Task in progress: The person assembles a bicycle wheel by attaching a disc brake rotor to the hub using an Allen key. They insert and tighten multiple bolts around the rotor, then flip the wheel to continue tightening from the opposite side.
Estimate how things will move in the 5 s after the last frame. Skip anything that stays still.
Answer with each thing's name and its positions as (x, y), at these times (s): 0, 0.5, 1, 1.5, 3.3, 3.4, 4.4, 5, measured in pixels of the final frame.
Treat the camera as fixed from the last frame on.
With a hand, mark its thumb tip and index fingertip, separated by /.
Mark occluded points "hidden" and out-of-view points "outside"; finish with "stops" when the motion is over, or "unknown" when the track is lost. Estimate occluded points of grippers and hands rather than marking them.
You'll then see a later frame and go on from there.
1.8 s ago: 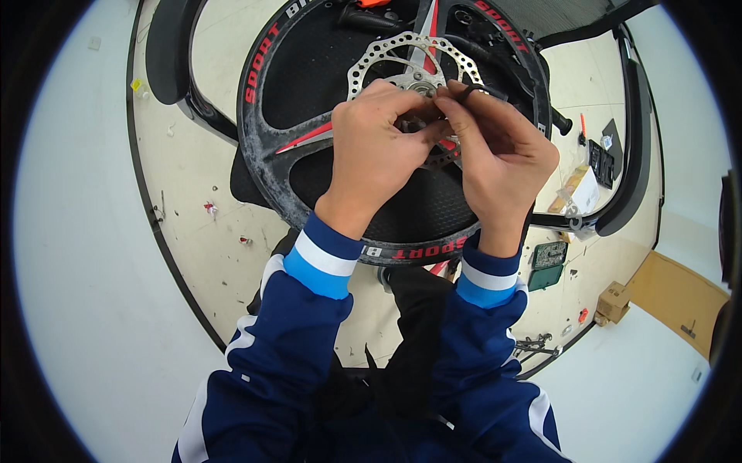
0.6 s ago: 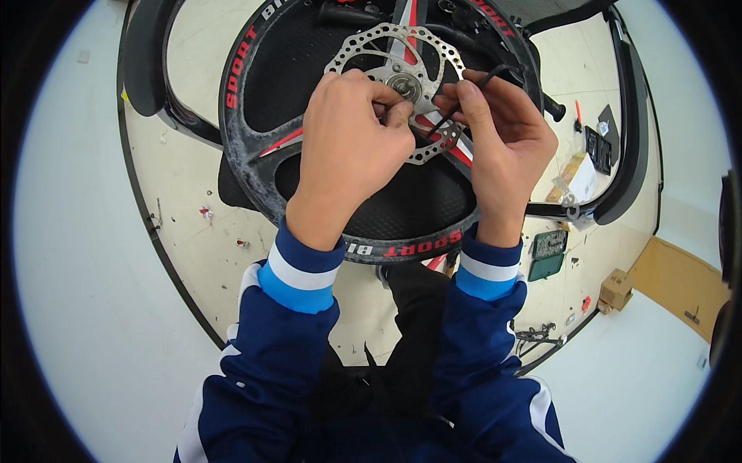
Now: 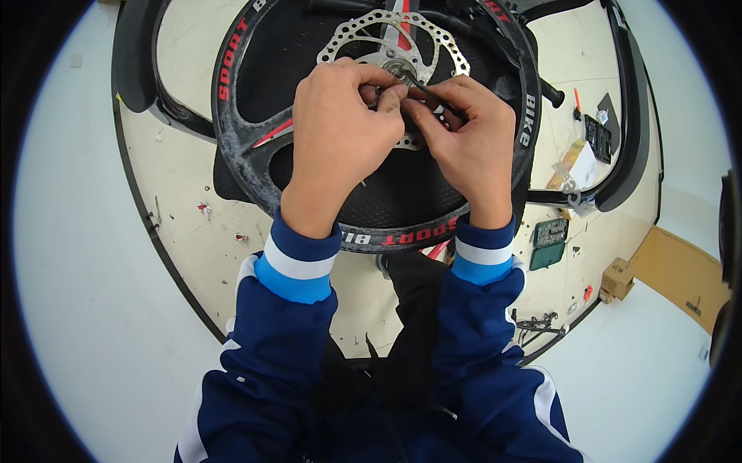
black L-shaped Allen key: (441, 102) (436, 99) (433, 103) (433, 108) (433, 124) (433, 125) (433, 124) (441, 116)
left hand: (393, 90)/(385, 82) (383, 104)/(392, 92) (366, 86)/(383, 77) (369, 87)/(383, 79) (369, 82)/(383, 76) (369, 83)/(383, 76) (369, 86)/(382, 78) (383, 94)/(393, 78)

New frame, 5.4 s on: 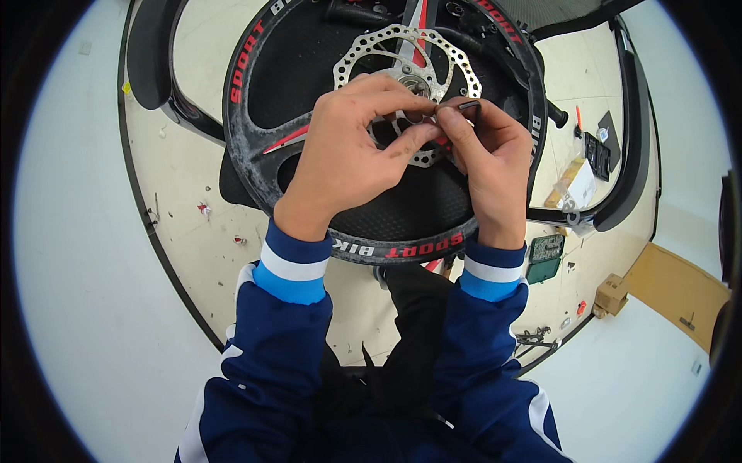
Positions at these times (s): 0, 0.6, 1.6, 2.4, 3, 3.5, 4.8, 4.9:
black L-shaped Allen key: (470, 106) (469, 109) (464, 112) (468, 115) (467, 111) (467, 115) (458, 114) (457, 120)
left hand: (424, 130)/(427, 110) (392, 91)/(395, 76) (383, 79)/(382, 68) (383, 83)/(382, 69) (384, 85)/(384, 71) (385, 86)/(383, 73) (394, 89)/(395, 76) (395, 90)/(395, 78)
right hand: (440, 116)/(436, 109) (445, 108)/(445, 97) (439, 107)/(443, 96) (435, 107)/(441, 94) (435, 102)/(449, 106) (441, 106)/(441, 96) (444, 101)/(446, 91) (438, 107)/(443, 94)

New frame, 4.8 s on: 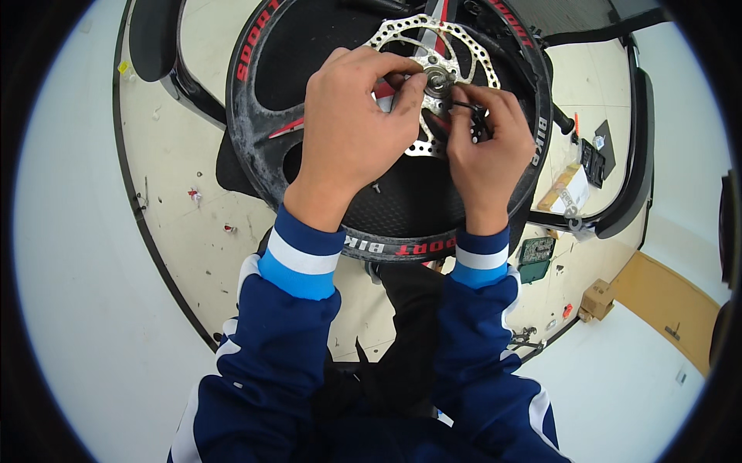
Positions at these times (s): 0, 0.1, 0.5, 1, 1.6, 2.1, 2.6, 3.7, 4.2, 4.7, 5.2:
black L-shaped Allen key: (473, 111) (472, 117) (489, 119) (499, 121) (522, 102) (511, 103) (496, 110) (502, 110) (501, 114) stops
small silver rotor bolt: hidden hidden hidden hidden (473, 109) (466, 88) (460, 104) hidden hidden hidden (458, 102)
left hand: (414, 80)/(415, 67) (414, 81)/(415, 69) (413, 83)/(414, 70) (382, 58)/(367, 33) (385, 41)/(376, 55) (382, 42)/(381, 58) (385, 41)/(382, 57) (389, 43)/(388, 56) (387, 41)/(384, 57) stops
right hand: (460, 98)/(463, 88) (454, 102)/(460, 90) (469, 106)/(471, 90) (483, 117)/(483, 103) (479, 91)/(484, 87) (473, 99)/(478, 88) (471, 113)/(473, 97) (465, 104)/(477, 99) (460, 108)/(462, 95) (462, 113)/(461, 92) (466, 112)/(469, 97)

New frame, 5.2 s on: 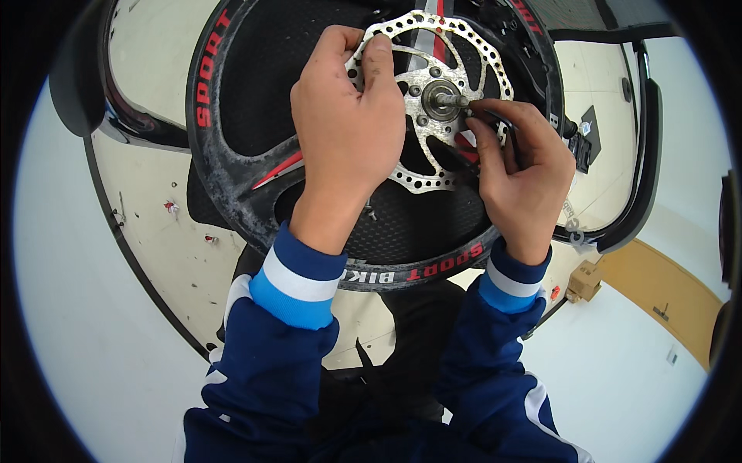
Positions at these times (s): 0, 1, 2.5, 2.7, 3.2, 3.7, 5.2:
black L-shaped Allen key: (511, 133) (510, 130) (537, 123) (527, 126) (542, 125) (548, 123) (551, 118)
left hand: (384, 40)/(378, 58) (383, 42)/(380, 58) (458, 120)/(471, 99) (462, 118)/(472, 101) (461, 116)/(472, 100) (459, 118)/(474, 100) (469, 122)/(473, 107)
right hand: (475, 124)/(480, 108) (477, 116)/(487, 106) (562, 111)/(531, 103) (543, 112)/(529, 106) (559, 114)/(532, 102) (527, 117)/(529, 103) (525, 110)/(530, 94)

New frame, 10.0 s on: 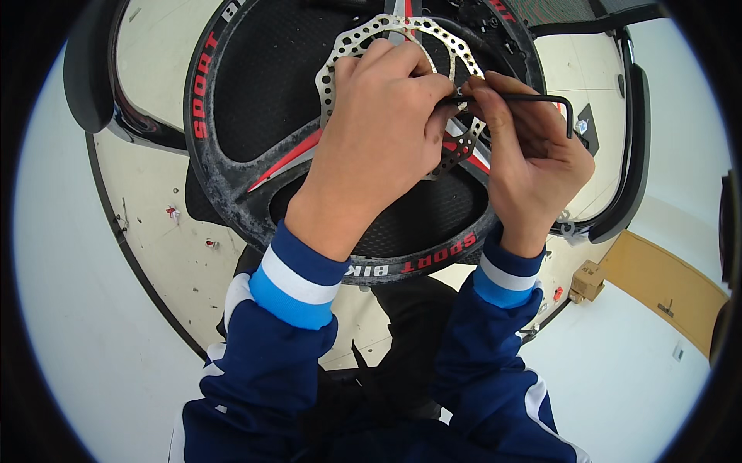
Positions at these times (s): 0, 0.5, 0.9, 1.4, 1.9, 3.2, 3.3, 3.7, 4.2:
black L-shaped Allen key: (512, 97) (512, 96) (511, 92) (512, 94) (512, 96) (569, 117) (561, 116) (532, 130) (519, 130)
small silver rotor bolt: hidden hidden hidden hidden hidden hidden (355, 99) (375, 151) (401, 134)
left hand: (439, 111)/(441, 91) (435, 112)/(440, 95) (435, 109)/(440, 95) (439, 110)/(440, 96) (439, 109)/(440, 95) (338, 64)/(335, 34) (347, 112)/(346, 84) (367, 169)/(362, 132) (379, 147)/(383, 116)
right hand: (483, 95)/(486, 78) (488, 95)/(488, 73) (476, 97)/(481, 77) (478, 98)/(483, 71) (473, 98)/(478, 82) (537, 98)/(544, 84) (530, 99)/(546, 80) (540, 112)/(548, 84) (520, 111)/(519, 90)

